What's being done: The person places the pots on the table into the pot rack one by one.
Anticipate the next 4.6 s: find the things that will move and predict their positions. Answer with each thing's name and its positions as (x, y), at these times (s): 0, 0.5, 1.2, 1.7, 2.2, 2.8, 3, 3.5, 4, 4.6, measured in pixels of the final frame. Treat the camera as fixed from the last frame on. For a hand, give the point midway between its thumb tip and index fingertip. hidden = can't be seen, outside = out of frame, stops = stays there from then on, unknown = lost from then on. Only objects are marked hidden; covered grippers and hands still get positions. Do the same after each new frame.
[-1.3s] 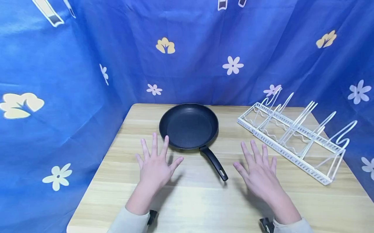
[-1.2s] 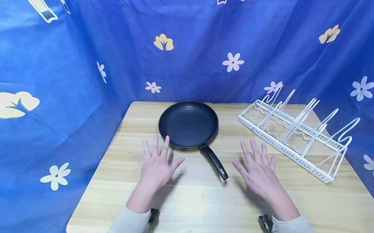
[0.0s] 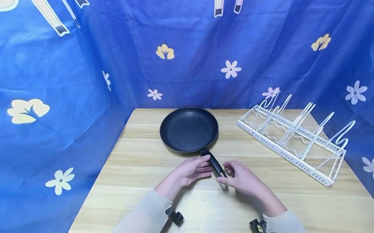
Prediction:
black frying pan: (189, 131) (189, 131) (189, 131) (189, 130) (195, 126) (205, 117) (208, 115) (211, 111) (217, 104) (234, 93)
left hand: (200, 158) (203, 156) (203, 156) (204, 158) (207, 158) (213, 155) (214, 154) (218, 153) (222, 149) (234, 143)
right hand: (211, 172) (206, 173) (206, 172) (206, 173) (206, 173) (212, 172) (213, 171) (218, 170) (221, 168) (228, 163)

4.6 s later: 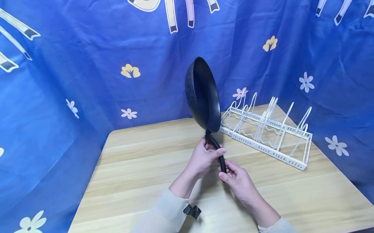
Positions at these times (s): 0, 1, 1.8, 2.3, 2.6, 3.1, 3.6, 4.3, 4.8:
black frying pan: (203, 98) (227, 84) (243, 87) (244, 92) (243, 100) (242, 102) (241, 102) (240, 104) (239, 106)
left hand: (211, 146) (221, 139) (227, 138) (225, 139) (224, 141) (224, 141) (223, 140) (223, 146) (221, 148)
right hand: (210, 167) (211, 160) (215, 156) (212, 156) (212, 156) (212, 154) (212, 155) (213, 162) (213, 166)

